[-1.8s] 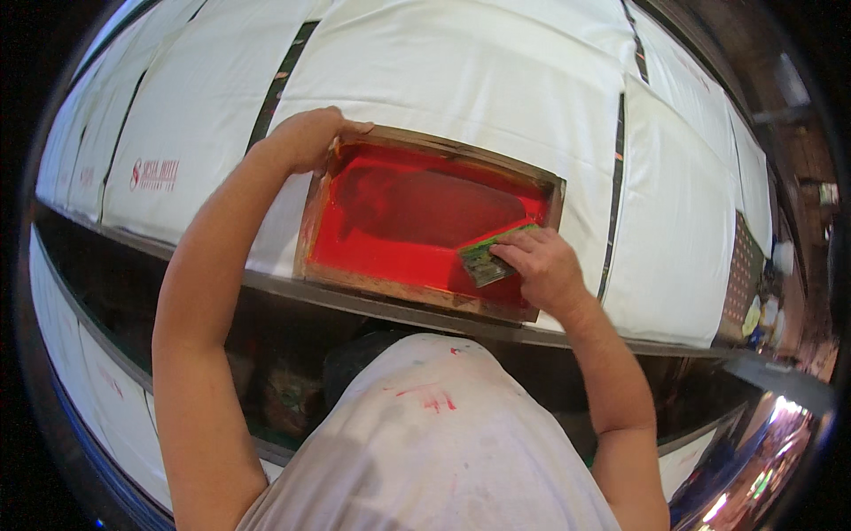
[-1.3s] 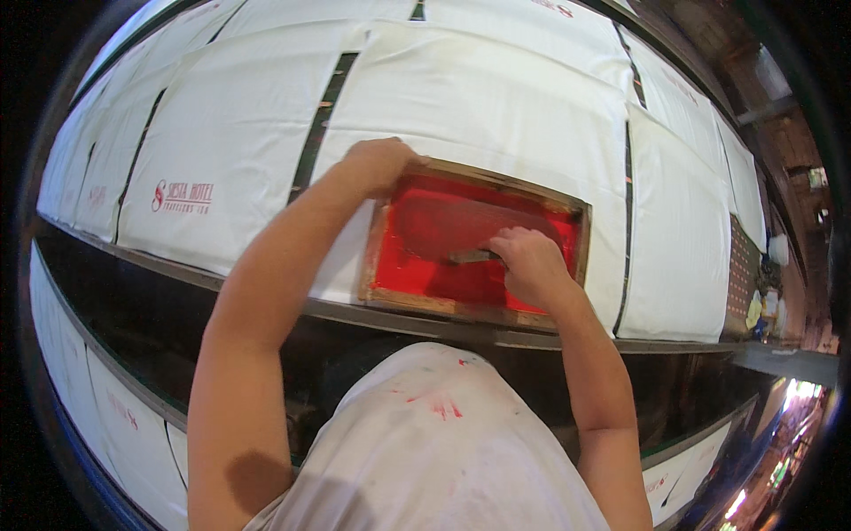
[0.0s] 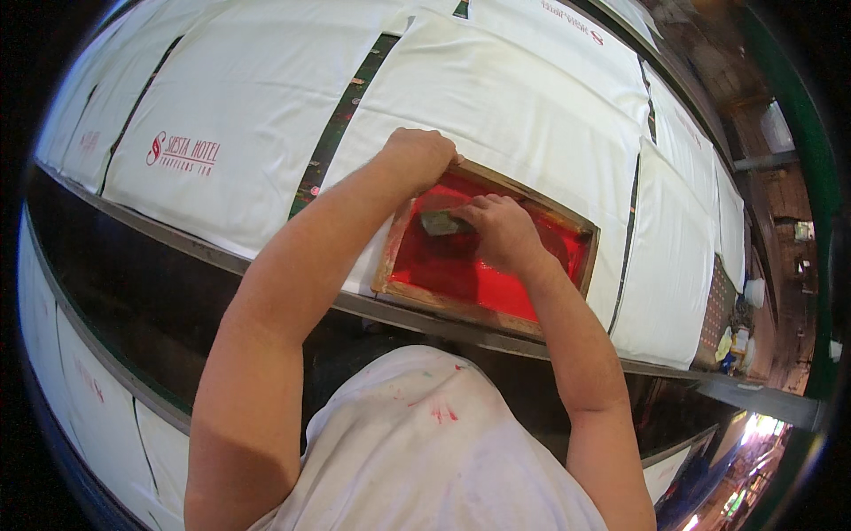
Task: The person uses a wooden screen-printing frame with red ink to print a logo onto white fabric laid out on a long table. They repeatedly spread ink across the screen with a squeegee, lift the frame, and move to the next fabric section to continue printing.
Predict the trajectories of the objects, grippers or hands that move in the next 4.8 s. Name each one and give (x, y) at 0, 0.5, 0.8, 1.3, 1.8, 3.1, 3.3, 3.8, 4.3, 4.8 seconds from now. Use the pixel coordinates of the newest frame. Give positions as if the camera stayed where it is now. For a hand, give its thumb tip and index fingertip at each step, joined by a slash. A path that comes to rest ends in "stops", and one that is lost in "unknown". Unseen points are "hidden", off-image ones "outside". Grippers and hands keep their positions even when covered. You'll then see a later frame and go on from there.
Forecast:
wooden screen-printing frame with red ink: (487, 247) (479, 252) (468, 250) (470, 243) (461, 218) hidden hidden hidden hidden (500, 256)
small green squeegee: (452, 220) (523, 270) (537, 291) (520, 311) (526, 306) hidden hidden hidden hidden (540, 316)
left hand: (428, 171)/(446, 165) (394, 190)/(442, 158) (382, 181)/(429, 155) (390, 176)/(433, 152) (388, 157)/(418, 133) (657, 294)/(660, 295) (662, 337)/(663, 336) (657, 329)/(658, 324) (624, 265)/(627, 269) (454, 206)/(454, 200)
right hand: (481, 233)/(459, 215) (540, 274)/(519, 269) (545, 299)/(533, 284) (515, 327)/(514, 306) (503, 333)/(512, 313) (596, 444)/(606, 439) (587, 466)/(596, 464) (599, 462)/(601, 463) (621, 429)/(623, 430) (598, 367)/(607, 361)

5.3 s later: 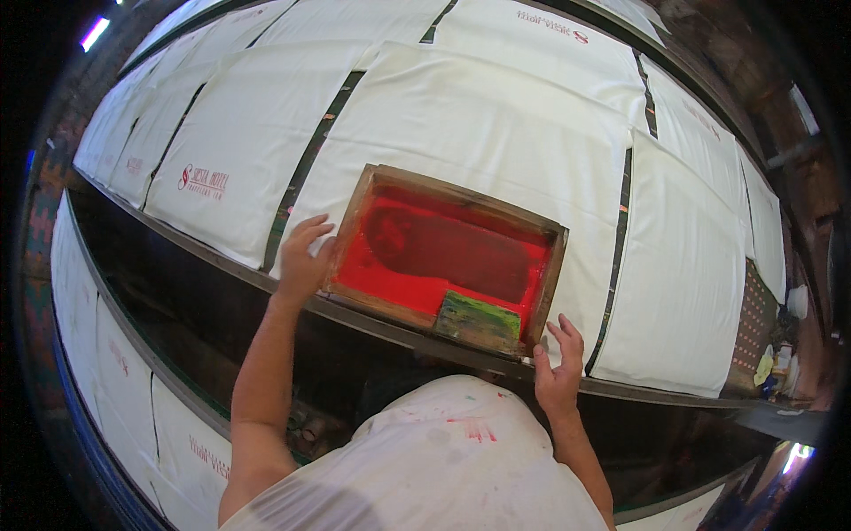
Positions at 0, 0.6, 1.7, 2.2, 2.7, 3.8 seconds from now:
wooden screen-printing frame with red ink: (447, 260) (448, 258) (579, 321) (669, 324) (684, 342) (676, 337)
small green squeegee: (479, 323) (479, 323) (573, 368) (671, 369) (681, 379) (686, 374)
left hand: (330, 240)/(330, 224) (341, 238)/(345, 221) (413, 336)/(414, 312) (587, 318)/(595, 307) (625, 338)/(630, 326) (629, 336)/(633, 325)
right hand: (538, 349)/(551, 326) (516, 340)/(531, 315) (634, 394)/(641, 368) (694, 382)/(699, 364) (703, 388)/(705, 372) (691, 392)/(702, 376)

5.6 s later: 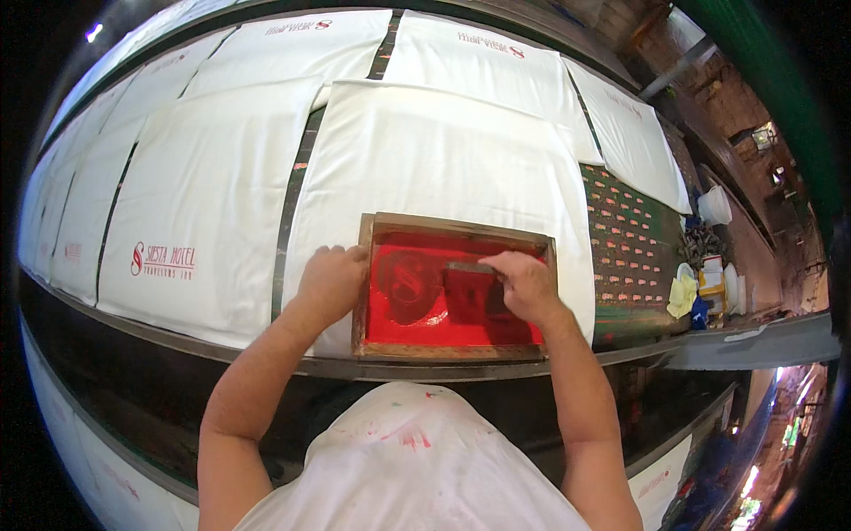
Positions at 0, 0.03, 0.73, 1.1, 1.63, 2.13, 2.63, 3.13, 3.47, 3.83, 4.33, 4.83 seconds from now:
small green squeegee: (477, 271) (478, 266) (488, 320) (505, 258) (502, 317) (525, 278) (415, 262) (416, 313) (419, 253) (420, 322) (403, 258) (478, 282)
left hand: (353, 283)/(363, 268) (352, 280)/(362, 265) (353, 253)/(390, 216) (344, 255)/(387, 217) (349, 253)/(390, 218) (362, 251)/(394, 222) (370, 253)/(400, 221) (371, 250)/(396, 223) (365, 254)/(398, 221) (361, 253)/(398, 219) (358, 249)/(396, 223) (352, 241)/(379, 221)
right hand: (504, 283)/(482, 267) (507, 275)/(485, 259) (515, 327)/(496, 316) (531, 265)/(511, 253) (526, 331)/(506, 310) (519, 293)/(527, 275) (425, 287)/(424, 261) (445, 324)/(423, 306) (446, 269)/(424, 251) (444, 331)/(422, 317) (435, 260)/(412, 254) (499, 285)/(482, 286)

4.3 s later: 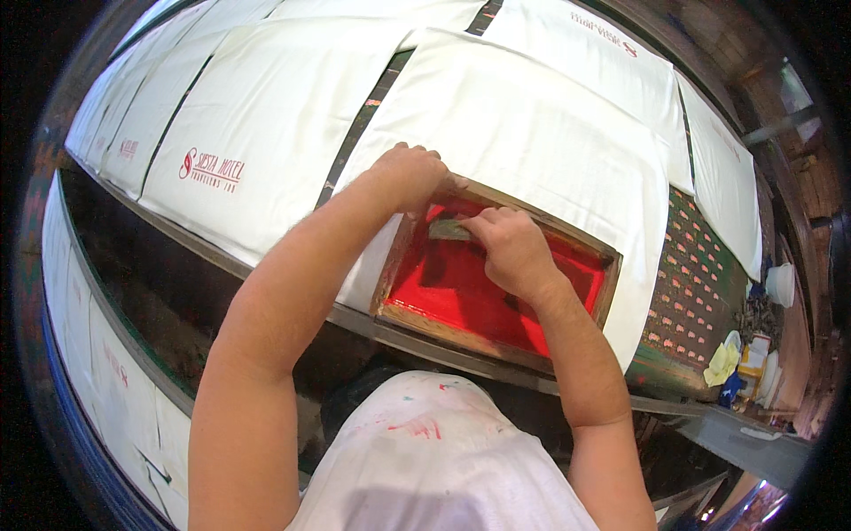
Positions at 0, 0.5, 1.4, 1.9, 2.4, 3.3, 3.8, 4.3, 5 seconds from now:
small green squeegee: (456, 230) (529, 280) (486, 254) (452, 292) (474, 216) (550, 297) (538, 326) (563, 253) (499, 233)
left hand: (412, 207)/(461, 191) (408, 197)/(443, 183) (415, 208)/(464, 184) (429, 197)/(472, 187) (433, 193)/(458, 188) (420, 195)/(453, 181) (416, 189)/(452, 179) (467, 190)/(463, 175) (470, 191)/(471, 165)
right hand: (490, 242)/(467, 228) (549, 291)/(532, 286) (516, 270)/(497, 248) (471, 315)/(457, 289) (505, 240)/(484, 215) (568, 307)/(552, 302) (552, 343)/(545, 320) (588, 279)/(572, 251) (521, 261)/(508, 232)

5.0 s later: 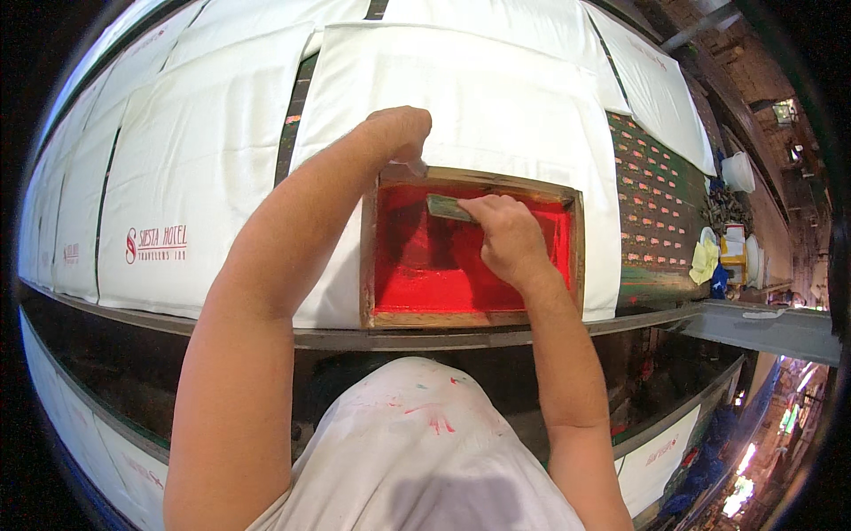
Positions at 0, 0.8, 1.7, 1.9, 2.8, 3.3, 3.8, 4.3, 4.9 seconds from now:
small green squeegee: (457, 208) (432, 250) (432, 277) (435, 291) (518, 247) (520, 286) (571, 239) (508, 225) (429, 281)
left hand: (415, 176)/(407, 150) (422, 177)/(410, 145) (419, 176)/(404, 146) (415, 175)/(404, 146) (403, 174)/(392, 142) (399, 172)/(387, 146) (418, 173)/(406, 146) (427, 177)/(413, 148) (428, 176)/(413, 148)
right hand: (487, 229)/(466, 205) (465, 270)/(436, 243) (455, 290)/(433, 271) (465, 300)/(443, 284) (541, 251)/(522, 249) (542, 300)/(526, 279) (569, 254)/(578, 249) (504, 244)/(511, 219) (464, 292)/(439, 272)

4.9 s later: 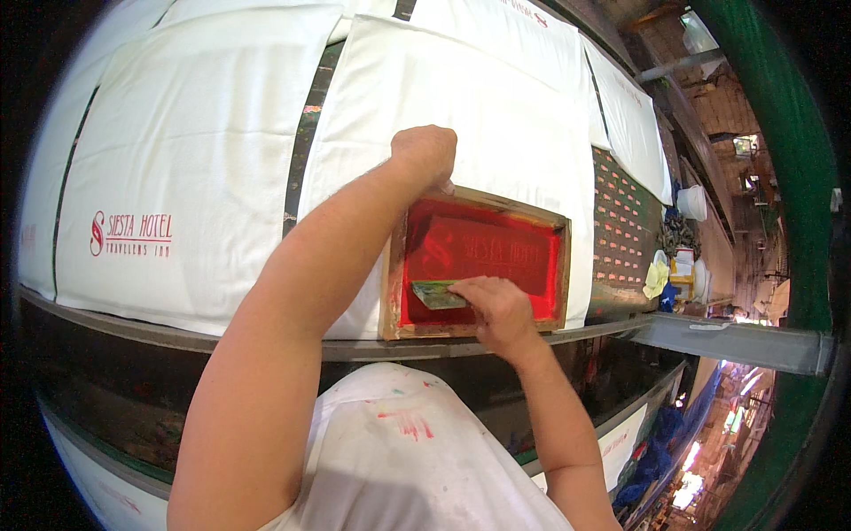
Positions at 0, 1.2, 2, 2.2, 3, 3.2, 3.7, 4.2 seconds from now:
wooden screen-printing frame with red ink: (479, 263) (473, 264) (467, 264) (462, 262) (475, 264) (486, 263) (584, 376) (556, 456)
small green squeegee: (445, 293) (449, 223) (526, 280) (519, 298) (513, 313) (525, 316) (583, 450) (530, 504)
left hand: (446, 192)/(431, 161) (432, 186)/(426, 159) (421, 181)/(402, 152) (413, 180)/(394, 148) (364, 277)/(369, 256) (377, 279)/(384, 270) (529, 363)/(545, 359) (558, 401)/(565, 405)
right hand: (477, 305)/(458, 286) (481, 234)/(457, 218) (545, 287)/(530, 280) (537, 308)/(525, 294) (544, 305)/(548, 285) (554, 308)/(558, 287) (618, 468)/(623, 449) (528, 530)/(531, 523)

